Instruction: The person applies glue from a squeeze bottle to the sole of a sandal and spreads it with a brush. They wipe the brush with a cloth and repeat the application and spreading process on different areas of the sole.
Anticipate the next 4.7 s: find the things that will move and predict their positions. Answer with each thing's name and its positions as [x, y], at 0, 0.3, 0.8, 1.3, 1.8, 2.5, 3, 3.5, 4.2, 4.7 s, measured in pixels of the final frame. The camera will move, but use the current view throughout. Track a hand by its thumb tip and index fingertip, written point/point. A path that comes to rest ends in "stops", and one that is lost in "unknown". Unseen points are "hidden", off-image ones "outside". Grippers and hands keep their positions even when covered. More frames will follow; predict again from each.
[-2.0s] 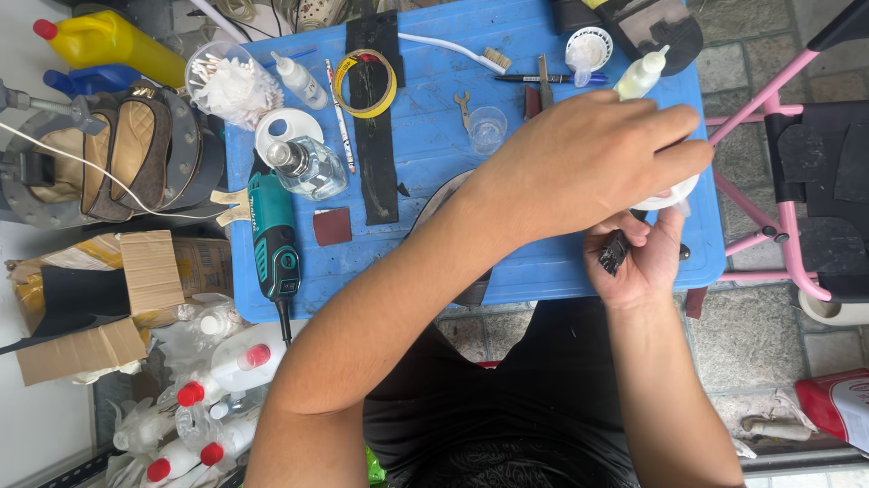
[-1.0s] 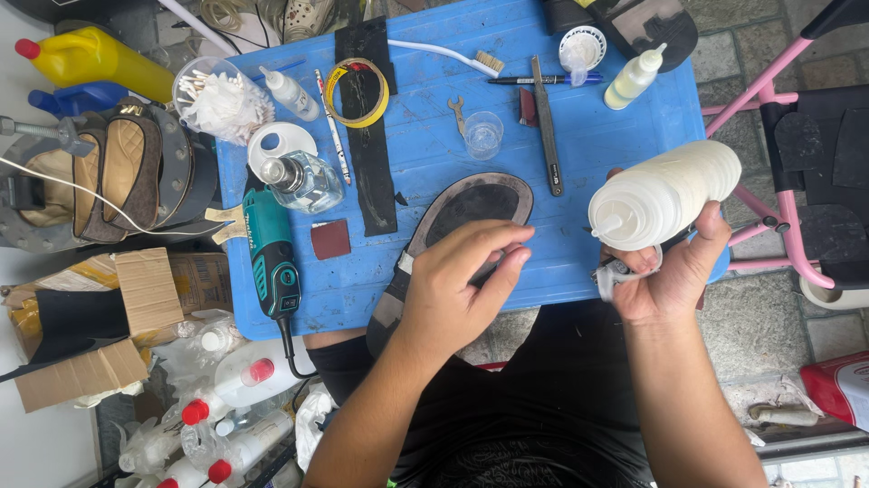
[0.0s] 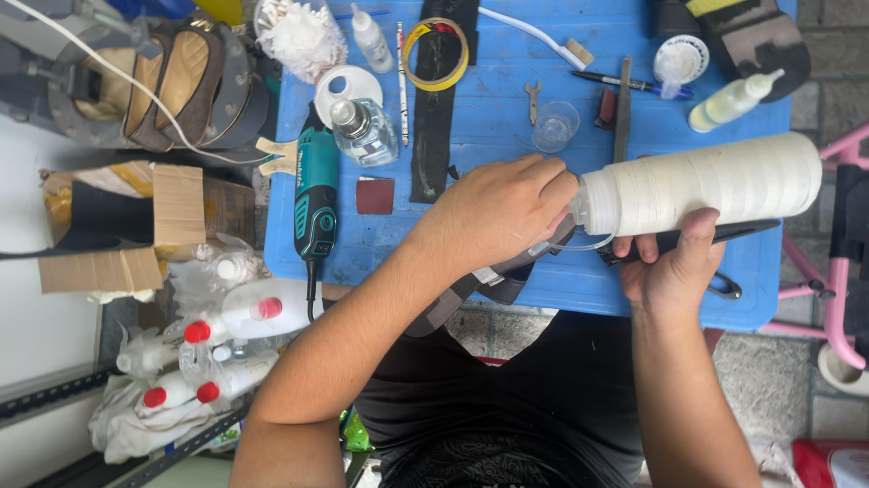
large white glue squeeze bottle: [699, 186] [686, 196] [695, 201] [734, 208] [709, 204] [754, 150] [738, 155] stops
black glue brush: [686, 240] [672, 245] [678, 250] [699, 255] [634, 259] [686, 234] [621, 260] [644, 263] [613, 239] [505, 259]
black sandal with white band across the sole: [489, 271] [489, 271] [489, 271] [489, 271] [500, 233] [492, 238] [476, 254] [476, 254] [493, 240] [508, 234]
small white wiping cloth: hidden hidden hidden hidden hidden hidden hidden hidden [561, 220] [515, 211]
left hand: [559, 215]/[555, 196] [550, 215]/[557, 202] [537, 224]/[522, 211] [423, 252]/[411, 237] [520, 270]/[466, 186] [520, 245]/[482, 160] [421, 211]/[417, 197] [276, 21]/[262, 16] [502, 250]/[466, 194] [470, 288]/[453, 205]
right hand: [718, 223]/[656, 181] [720, 223]/[647, 187] [746, 229]/[644, 196] [787, 237]/[680, 196] [775, 221]/[672, 185] [784, 169]/[688, 173] [578, 259]/[598, 237] [599, 248]/[612, 236] [552, 225]/[568, 212] [503, 263]/[486, 239]

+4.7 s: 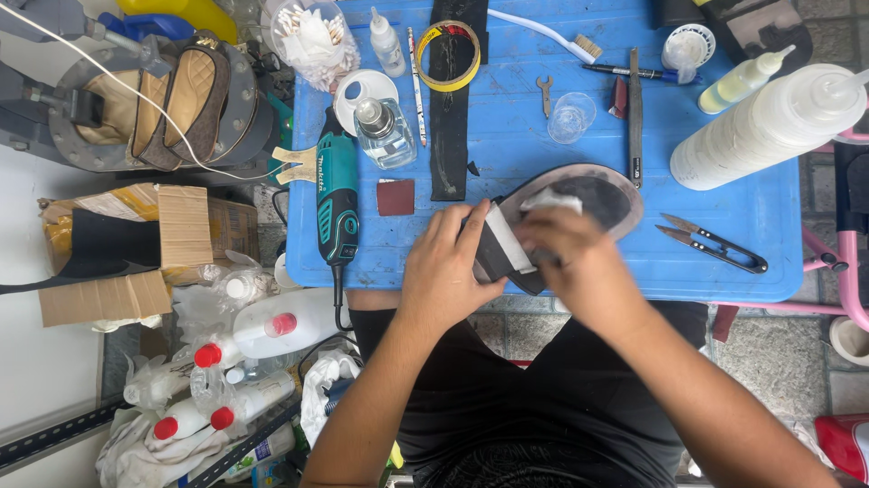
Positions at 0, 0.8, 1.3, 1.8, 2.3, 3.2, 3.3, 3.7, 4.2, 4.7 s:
black glue brush: [543, 252] [523, 233] [502, 204] [585, 215] [606, 176] [461, 235] [446, 247] [449, 253] [454, 249] [460, 244]
black sandal with white band across the sole: [536, 228] [537, 229] [535, 227] [532, 226] [531, 230] [520, 234] stops
small white wiping cloth: [550, 203] hidden hidden [590, 208] [539, 219] [443, 240] [433, 240] [439, 243] [446, 234] [451, 242]
left hand: [504, 284]/[484, 202] [506, 286]/[490, 202] [505, 284]/[487, 203] [505, 281]/[489, 199] [504, 282]/[490, 202] [469, 303]/[424, 240] [465, 303]/[422, 239] [465, 305]/[424, 246] [467, 310]/[430, 253] [466, 311]/[429, 253]
right hand: [540, 256]/[523, 233] [543, 238]/[523, 220] [527, 204]/[518, 192] [595, 228]/[601, 204] [622, 188]/[619, 174] [453, 244]/[448, 226] [457, 254]/[439, 237] [464, 256]/[452, 238] [463, 251]/[454, 231] [467, 248]/[455, 230]

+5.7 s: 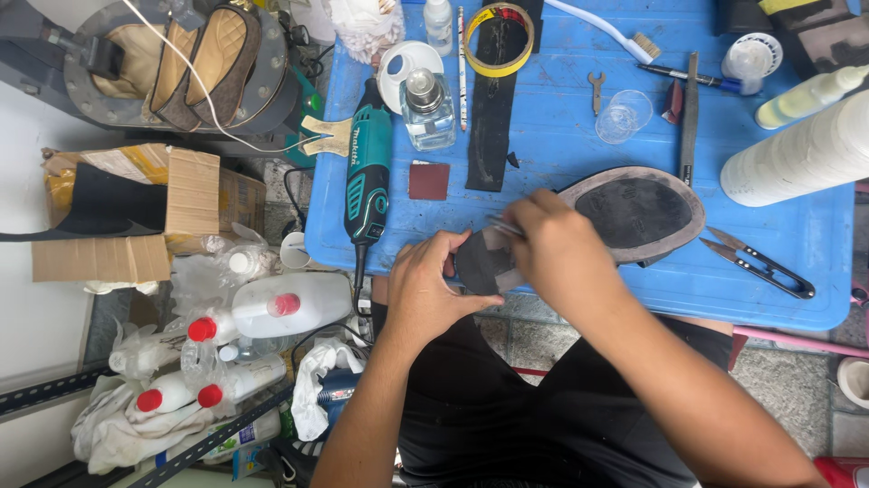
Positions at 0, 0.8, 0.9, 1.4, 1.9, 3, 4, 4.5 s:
black glue brush: [511, 228] [494, 281] [530, 256] [709, 369] [816, 335] [842, 362] [649, 284] [750, 280]
black sandal with white band across the sole: [587, 228] [568, 226] [564, 229] [648, 251] [648, 251] [648, 251] [687, 242] [636, 250]
small white wiping cloth: [500, 224] [484, 269] [517, 248] [652, 368] [794, 295] [668, 384] hidden hidden
left hand: [501, 305]/[467, 239] [497, 303]/[462, 237] [500, 305]/[462, 239] [498, 300]/[469, 222] [664, 316]/[649, 253] [688, 373]/[678, 360] [616, 255]/[586, 172] [566, 197]/[557, 178]
right hand: [514, 240]/[512, 222] [496, 293]/[496, 278] [537, 266]/[529, 251] [679, 378]/[676, 358] [773, 336]/[795, 310] outside/[867, 339] [625, 278]/[657, 196] [789, 228]/[725, 220]

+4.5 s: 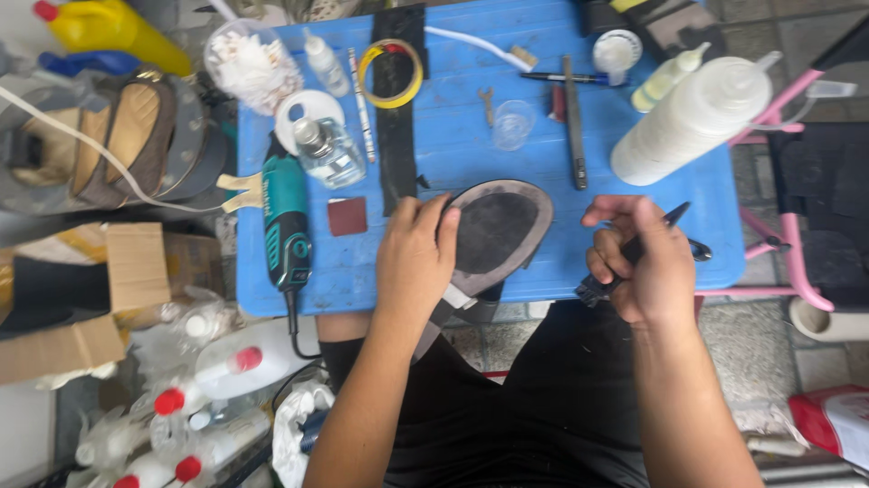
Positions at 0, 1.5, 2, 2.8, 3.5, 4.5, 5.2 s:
large white glue squeeze bottle: [690, 122] [683, 133] [684, 130] [684, 147] [637, 164] [567, 195] [590, 172]
black glue brush: [633, 253] [690, 193] [695, 187] [699, 204] [659, 216] [598, 239] [598, 244]
black sandal with white band across the sole: [478, 258] [479, 240] [479, 243] [478, 244] [466, 247] [449, 257] [464, 260]
left hand: [455, 210]/[447, 193] [502, 250]/[471, 177] [477, 246]/[471, 176] [463, 246]/[471, 175] [455, 246]/[468, 177] [454, 241]/[468, 180] [477, 209]/[469, 182]
right hand: [647, 200]/[604, 201] [658, 163]/[654, 156] [650, 154]/[666, 145] [652, 170]/[660, 167] [607, 189]/[618, 177] [546, 224]/[555, 203] [666, 161]/[583, 158]

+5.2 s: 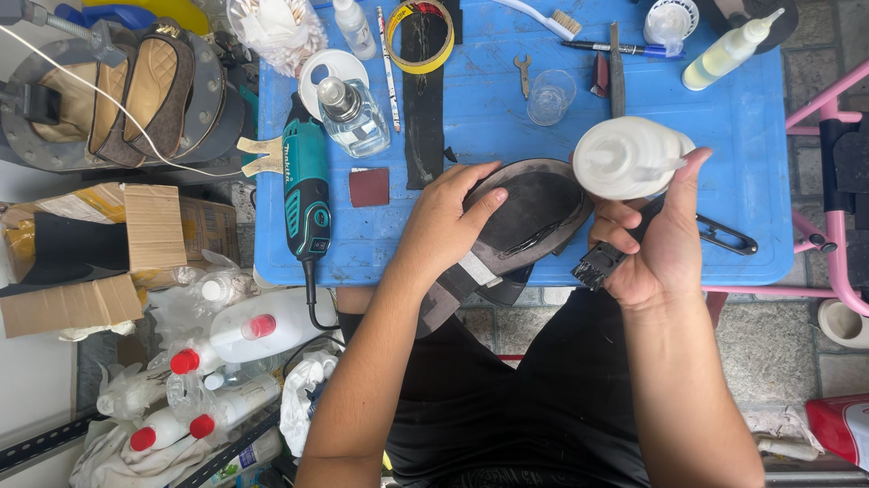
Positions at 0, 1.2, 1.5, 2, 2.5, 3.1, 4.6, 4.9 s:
large white glue squeeze bottle: [633, 157] [762, 94] [738, 107] stops
black glue brush: [633, 236] [709, 180] [689, 253] [713, 242] [667, 181] [638, 172] [654, 203] [654, 202]
black sandal with white band across the sole: [500, 244] [506, 233] [494, 235] [495, 248] [495, 270] [491, 266] [499, 258] [500, 255]
left hand: [506, 191]/[498, 162] [506, 274]/[502, 273] [531, 297]/[511, 281] [529, 203]/[509, 161] [493, 226]/[494, 174] [482, 224]/[489, 177] [462, 212]/[453, 174] [461, 209]/[453, 173]
right hand: [718, 150]/[625, 142] [813, 119]/[705, 110] [754, 194]/[674, 207] [787, 225]/[714, 224] [641, 184]/[651, 177] [611, 173]/[624, 169] [620, 196]/[634, 201] [633, 196]/[649, 192]

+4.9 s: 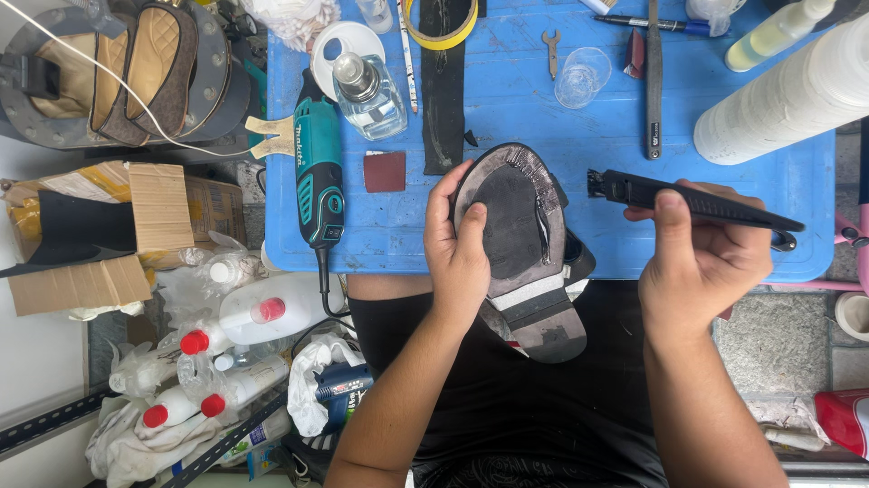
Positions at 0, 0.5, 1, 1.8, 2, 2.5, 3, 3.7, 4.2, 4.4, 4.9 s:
black glue brush: [693, 202] [633, 216] [659, 236] [633, 252] [629, 264] [641, 253] [626, 257] [645, 229] [552, 200] [560, 181] [566, 213]
left hand: [479, 204]/[470, 166] [473, 202]/[461, 161] [467, 197]/[452, 161] [460, 196]/[444, 160] [461, 195]/[445, 158] [461, 194]/[446, 158] [461, 195]/[446, 160] [482, 174]/[478, 137] [499, 161]/[490, 120] [506, 160]/[491, 143] [545, 166]/[547, 145]
right hand: [669, 194]/[687, 191] [623, 210]/[635, 208] [646, 229]/[660, 237] [613, 246]/[624, 256] [606, 261]/[622, 267] [619, 252]/[635, 257] [597, 261]/[619, 259] [615, 242]/[645, 220] [551, 221]/[553, 204] [548, 203]/[547, 185] [568, 234]/[565, 212]

